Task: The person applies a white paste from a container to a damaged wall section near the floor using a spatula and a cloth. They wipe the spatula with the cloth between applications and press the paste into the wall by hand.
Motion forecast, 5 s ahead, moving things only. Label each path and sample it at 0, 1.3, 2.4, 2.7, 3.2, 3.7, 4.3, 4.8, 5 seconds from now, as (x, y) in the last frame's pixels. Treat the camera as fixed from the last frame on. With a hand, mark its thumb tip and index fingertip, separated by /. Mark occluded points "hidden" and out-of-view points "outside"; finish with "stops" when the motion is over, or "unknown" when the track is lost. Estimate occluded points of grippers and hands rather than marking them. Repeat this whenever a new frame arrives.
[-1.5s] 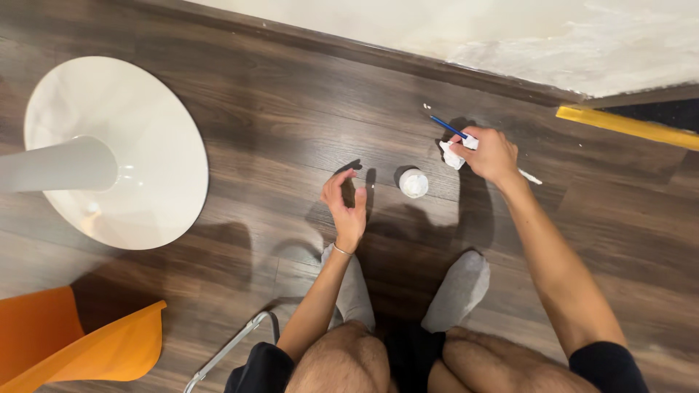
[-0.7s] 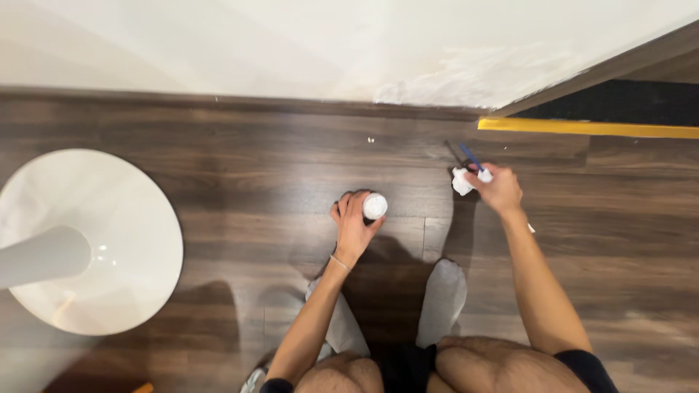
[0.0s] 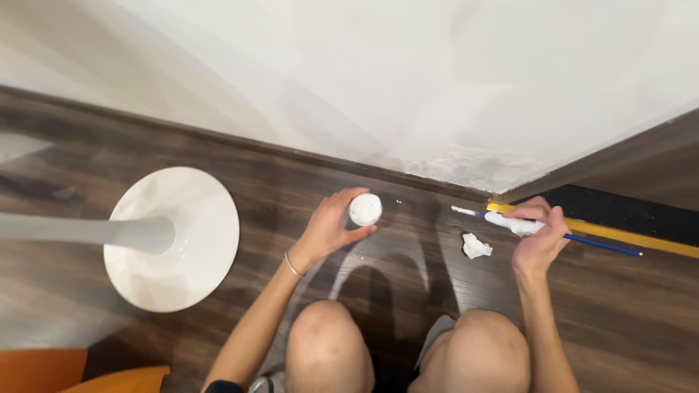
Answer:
small white paste container: (365, 210) (377, 203) (374, 187) (374, 188) (371, 190) (363, 185) (380, 209) (367, 210) (370, 217)
blue brush wrapped in tissue: (533, 228) (443, 209) (421, 220) (422, 219) (437, 222) (446, 223) (448, 217) (427, 194) (426, 190)
left hand: (373, 230)/(365, 192) (388, 220)/(377, 191) (384, 207)/(384, 168) (380, 209)/(384, 170) (378, 211)/(384, 173) (376, 205)/(375, 166) (394, 220)/(377, 193) (384, 216)/(364, 195) (388, 225)/(368, 204)
right hand: (557, 208)/(510, 224) (421, 203)/(424, 205) (399, 196)/(410, 206) (397, 200)/(408, 201) (408, 203)/(416, 208) (432, 209)/(432, 214) (438, 201)/(441, 205) (421, 180)/(426, 191) (420, 176)/(423, 186)

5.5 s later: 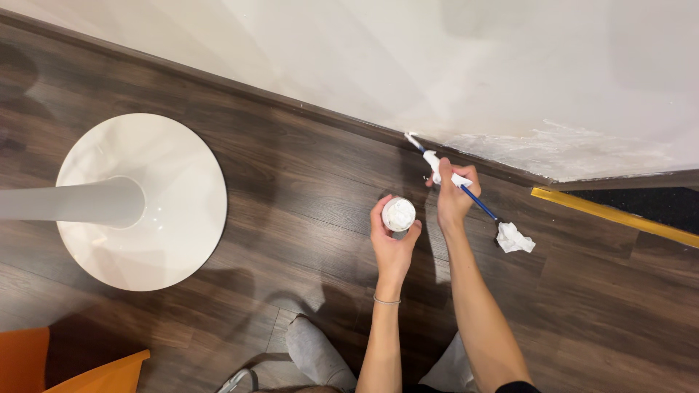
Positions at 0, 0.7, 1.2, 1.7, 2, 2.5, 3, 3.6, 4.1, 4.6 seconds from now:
small white paste container: (399, 214) (397, 212) (415, 152) (395, 230) stops
blue brush wrapped in tissue: (452, 178) (472, 176) (464, 187) (455, 175) (456, 189) (449, 179) (455, 185) (448, 183) (462, 187) (461, 194)
left hand: (418, 222)/(391, 197) (416, 220)/(387, 192) (416, 185)/(428, 125) (411, 249)/(397, 207) (411, 241)/(398, 206) stops
right hand: (444, 161)/(449, 173) (459, 159)/(468, 172) (448, 177)/(456, 179) (448, 164)/(453, 173) (449, 174)/(454, 183) (442, 168)/(447, 176) (447, 171)/(453, 180) (440, 172)/(447, 179) (454, 173)/(459, 183) (453, 178)/(458, 187)

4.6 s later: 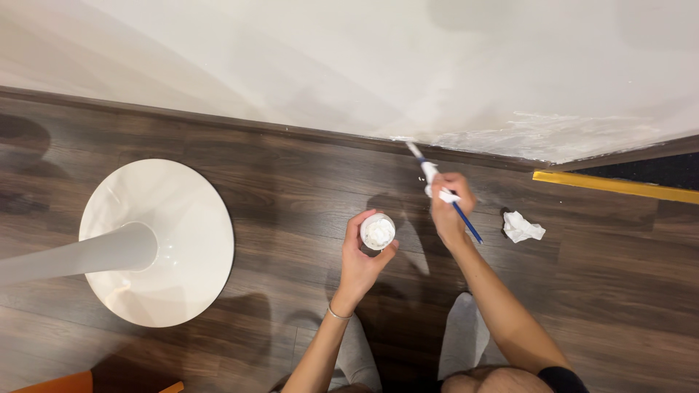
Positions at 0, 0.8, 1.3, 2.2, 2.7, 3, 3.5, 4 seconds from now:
blue brush wrapped in tissue: (443, 191) (439, 185) (445, 186) (451, 188) (458, 192) (458, 191) (460, 193) (485, 202)
right hand: (432, 176)/(440, 184) (429, 172)/(437, 179) (433, 171)/(441, 178) (441, 174)/(449, 182) (447, 177)/(453, 186) (446, 176)/(452, 183) (447, 176)/(454, 184) (471, 187)/(483, 197)

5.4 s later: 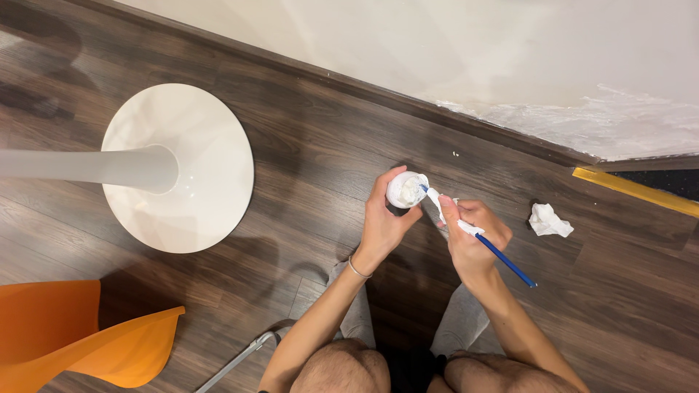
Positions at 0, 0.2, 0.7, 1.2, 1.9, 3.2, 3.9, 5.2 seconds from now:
blue brush wrapped in tissue: (467, 227) (470, 226) (486, 220) (465, 236) (465, 237) (529, 183) (506, 175) (496, 178)
right hand: (439, 202)/(454, 218) (443, 203)/(459, 220) (466, 196)/(473, 216) (444, 206)/(453, 226) (441, 208)/(452, 225) (517, 171)/(521, 163) (490, 164)/(494, 155) (481, 168)/(485, 159)

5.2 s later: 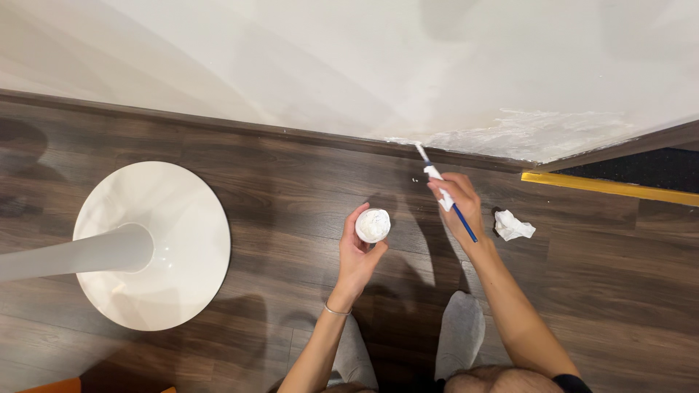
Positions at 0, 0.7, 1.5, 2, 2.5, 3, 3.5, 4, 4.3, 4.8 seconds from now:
small white paste container: (372, 226) (375, 225) (374, 223) (373, 220) (367, 213) stops
blue brush wrapped in tissue: (444, 193) (447, 193) (447, 191) (451, 185) (452, 186) (441, 186) (448, 182) (438, 183) (445, 185) (429, 178)
left hand: (388, 240)/(370, 204) (390, 240)/(371, 204) (389, 240)/(370, 204) (387, 237)/(368, 200) (382, 228)/(362, 192) (381, 228)/(360, 192) stops
right hand: (430, 187)/(431, 178) (433, 189)/(432, 179) (439, 191)/(434, 180) (445, 189)/(436, 176) (443, 182)/(436, 172) (431, 183)/(427, 174) (433, 176)/(429, 167) (427, 180)/(424, 171) (431, 179)/(431, 170) (418, 177)/(415, 168)

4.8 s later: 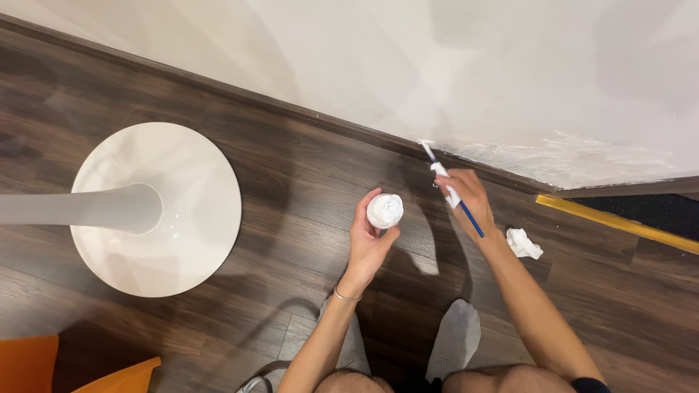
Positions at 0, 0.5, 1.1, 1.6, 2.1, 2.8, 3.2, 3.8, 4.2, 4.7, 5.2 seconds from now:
small white paste container: (384, 212) (385, 213) (386, 215) (383, 213) (383, 214) (384, 214) (386, 215) (386, 215) (387, 216) (386, 218) (398, 223)
blue brush wrapped in tissue: (451, 190) (452, 191) (448, 189) (449, 192) (448, 191) (453, 194) (455, 192) (453, 189) (459, 193) (476, 215) (498, 238)
left hand: (398, 227)/(381, 190) (399, 228)/(381, 191) (399, 230)/(381, 193) (398, 229)/(380, 193) (397, 231)/(379, 193) (399, 232)/(381, 195) (400, 232)/(383, 195) (399, 232)/(383, 195) (401, 233)/(383, 195) (401, 233)/(383, 197) (410, 239)/(395, 204)
right hand: (439, 188)/(439, 178) (437, 186)/(438, 176) (436, 185)/(435, 175) (435, 186)/(437, 176) (434, 188)/(436, 179) (439, 189)/(439, 178) (441, 189)/(440, 177) (442, 189)/(439, 177) (446, 187)/(446, 176) (463, 204)/(468, 196) (487, 234)/(479, 226)

